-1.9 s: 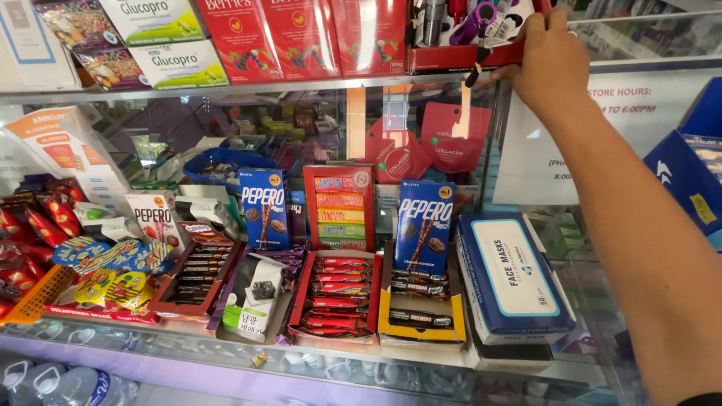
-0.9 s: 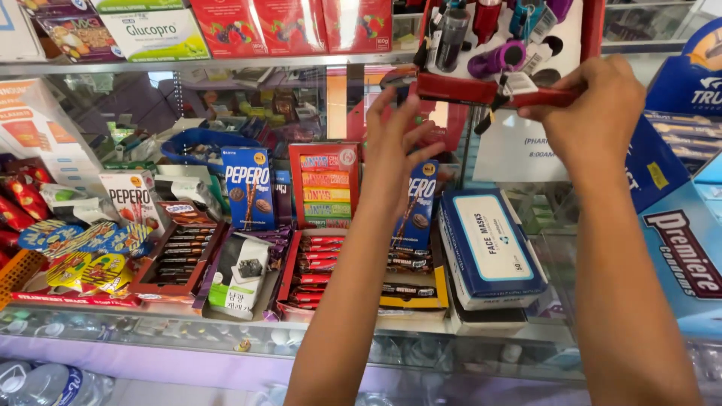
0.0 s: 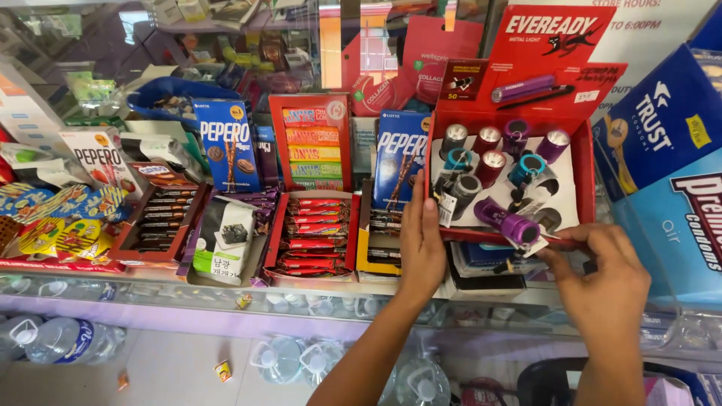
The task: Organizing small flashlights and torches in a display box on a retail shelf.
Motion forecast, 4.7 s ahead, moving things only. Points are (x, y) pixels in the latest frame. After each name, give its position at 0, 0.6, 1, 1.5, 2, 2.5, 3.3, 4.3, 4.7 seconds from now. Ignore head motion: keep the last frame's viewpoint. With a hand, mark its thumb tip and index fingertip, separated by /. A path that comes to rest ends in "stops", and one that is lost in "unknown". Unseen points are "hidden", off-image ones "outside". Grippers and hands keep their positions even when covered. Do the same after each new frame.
red Eveready display box: (519, 147) (499, 152) stops
purple flashlight: (504, 221) (494, 212) (470, 197) (477, 203) (461, 209) (481, 201) stops
left hand: (429, 202)/(421, 173) (451, 217)/(438, 176) (450, 212)/(451, 179) (443, 229)/(449, 162) (442, 227)/(434, 165) (447, 228)/(432, 178) (484, 210)/(475, 193) (481, 202)/(479, 186) (471, 200)/(462, 169)
right hand: (542, 252)/(566, 236) (493, 220)/(526, 201) (467, 189)/(482, 172) (480, 197)/(499, 189) (466, 211)/(477, 196) (512, 185)/(523, 160) (502, 184)/(514, 173) (489, 144)/(497, 126) (515, 145)/(533, 111)

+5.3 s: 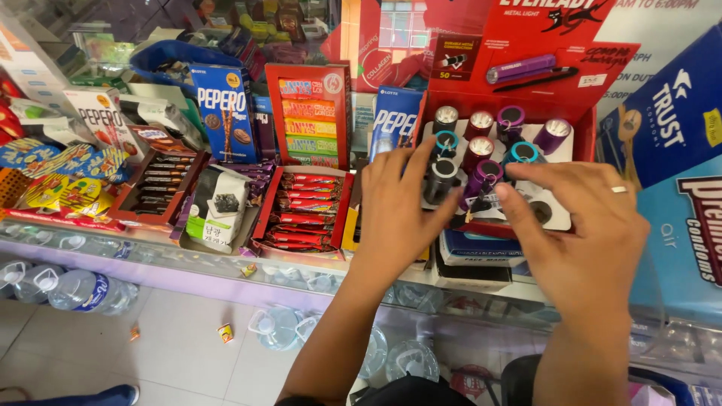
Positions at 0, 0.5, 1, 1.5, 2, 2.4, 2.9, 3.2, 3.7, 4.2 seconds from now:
gray metal flashlight: (440, 180) (442, 162) (448, 173) (450, 146) (493, 170) (449, 168) (440, 174) (447, 168) (448, 174) hidden
left hand: (456, 190)/(432, 141) (460, 172)/(438, 140) (455, 186)/(448, 145) (445, 151)/(412, 134) (454, 214)/(446, 195) (461, 233)/(442, 206) (416, 202)/(409, 184) (418, 203)/(415, 194) (415, 203)/(414, 194) (421, 210)/(418, 196)
right hand: (504, 184)/(522, 165) (466, 188)/(478, 168) (455, 197)/(467, 190) (455, 197)/(483, 164) (482, 171)/(518, 139) (432, 171)/(455, 137) (434, 179)/(441, 153) (432, 173)/(454, 148) (446, 179)/(449, 158) (419, 169)/(447, 156)

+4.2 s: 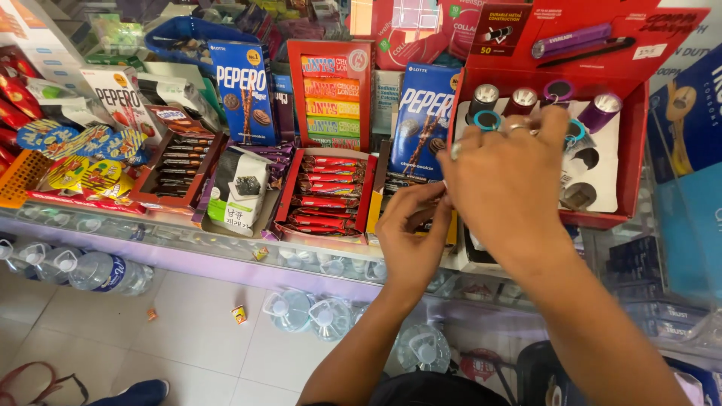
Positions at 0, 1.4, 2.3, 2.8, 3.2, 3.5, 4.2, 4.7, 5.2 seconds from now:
gray metal flashlight: hidden (486, 144) (477, 160) (478, 166) (478, 172) (478, 175) (477, 181) (475, 171) (487, 116)
teal flashlight: (485, 122) (485, 122) (481, 120) (556, 54) (550, 96) (510, 125) (489, 126) (476, 126) (621, 43)
left hand: (446, 200)/(443, 184) (456, 204)/(446, 176) (484, 178)/(485, 150) (486, 184)/(488, 160) (485, 190)/(487, 165) (485, 190)/(485, 168) (483, 195)/(481, 177) (487, 190)/(477, 162) (495, 130)/(462, 82)
right hand: (447, 156)/(478, 141) (475, 146)/(520, 138) (490, 147)/(474, 106) (607, 20)/(602, 8) (533, 108)/(537, 73) (512, 141)/(503, 115) (484, 147)/(499, 126) (476, 143)/(485, 129) (650, 18)/(638, 13)

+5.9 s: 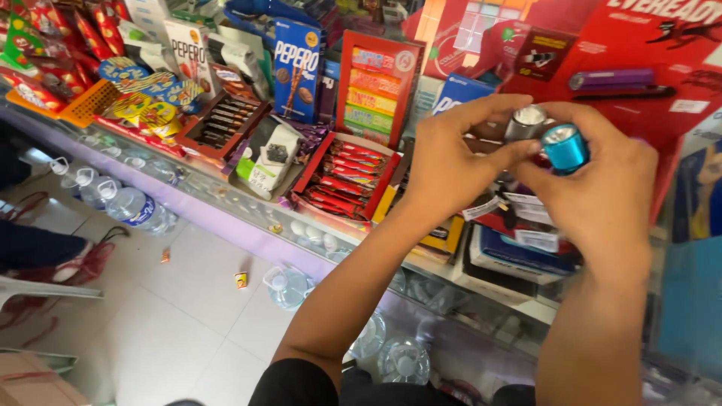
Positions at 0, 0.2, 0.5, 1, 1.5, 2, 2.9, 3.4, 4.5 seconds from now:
gray metal flashlight: (521, 131) (533, 156) (600, 149) (610, 144) (629, 143) (669, 135) (550, 134) (540, 140) (550, 126)
teal flashlight: (563, 149) (581, 167) (643, 210) (635, 216) (650, 212) (663, 219) (604, 165) (606, 150) (629, 121)
left hand: (531, 147)/(524, 98) (505, 185)/(515, 126) (487, 189)/(494, 163) (487, 165)/(471, 142) (478, 161)/(477, 138) (484, 155)/(475, 124) (492, 154)/(474, 144) (489, 153)/(476, 145) (476, 158)/(487, 134)
right hand: (516, 158)/(543, 116) (519, 167)/(559, 133) (569, 171)/(620, 159) (580, 176)/(629, 160) (603, 163)/(654, 144) (697, 167)/(684, 177) (541, 145)/(592, 119) (535, 148)/(577, 126) (548, 142)/(575, 118)

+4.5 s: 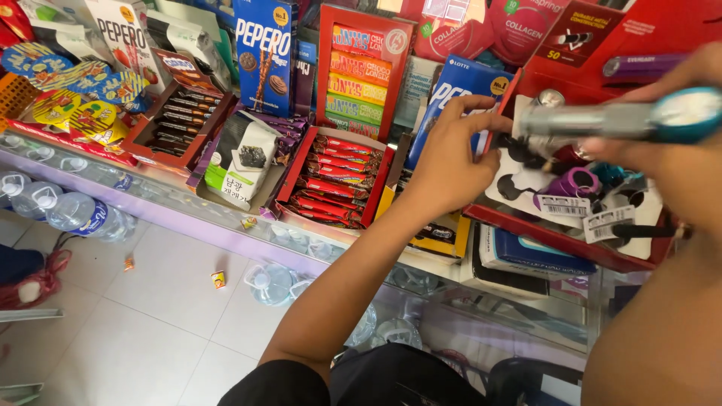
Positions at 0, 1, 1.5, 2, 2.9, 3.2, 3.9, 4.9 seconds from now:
gray metal flashlight: (587, 121) (622, 126) (591, 134) (544, 148) (536, 133) (541, 131) (533, 138) (537, 144)
teal flashlight: (686, 116) (713, 153) (683, 147) (605, 153) (558, 130) (565, 121) (565, 107) (568, 104)
left hand: (493, 155)/(507, 128) (491, 167)/(505, 127) (491, 172)/(505, 125) (501, 165)/(503, 127) (505, 137)/(508, 124) (506, 147)/(503, 136) (499, 143)/(503, 131) (518, 205)/(499, 166)
right hand: (585, 140)/(617, 111) (622, 151)/(654, 114) (591, 150)/(613, 127) (561, 167)/(597, 135) (522, 151)/(559, 112) (528, 146)/(554, 111) (537, 146)/(551, 117) (527, 130)/(561, 122)

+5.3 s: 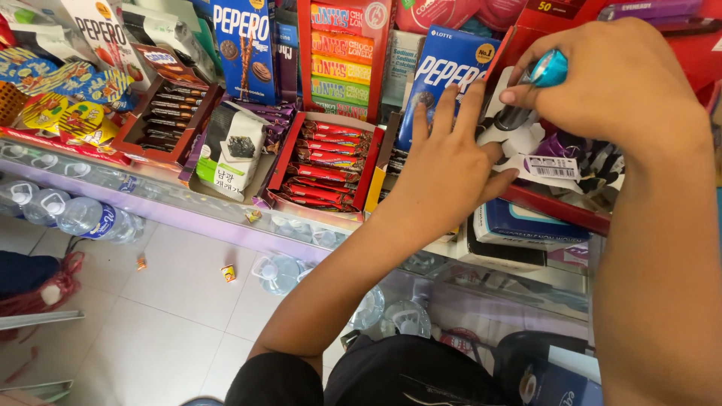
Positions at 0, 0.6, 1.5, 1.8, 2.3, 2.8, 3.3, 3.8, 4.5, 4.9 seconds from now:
gray metal flashlight: (516, 108) (505, 104) (517, 96) (514, 100) (511, 104) (510, 112) (519, 108) (509, 113) (499, 108) (526, 104)
teal flashlight: (548, 69) (526, 69) (553, 57) (542, 56) (526, 56) (519, 60) (530, 53) (526, 75) (514, 75) (571, 55)
left hand: (510, 174)/(487, 155) (479, 159)/(490, 140) (478, 128)/(476, 125) (474, 132)/(478, 119) (472, 131)/(474, 125) (475, 141)/(479, 123) (482, 123)/(478, 105) (471, 140)/(481, 111) (472, 109)/(488, 75) (452, 110)/(464, 86)
right hand: (509, 99)/(525, 79) (536, 90)/(522, 77) (528, 95)/(537, 73) (529, 95)/(543, 68) (509, 88)/(560, 69) (535, 87)/(557, 77) (525, 85)/(570, 82) (517, 105)/(556, 92) (542, 99)/(539, 84) (526, 106)/(555, 41)

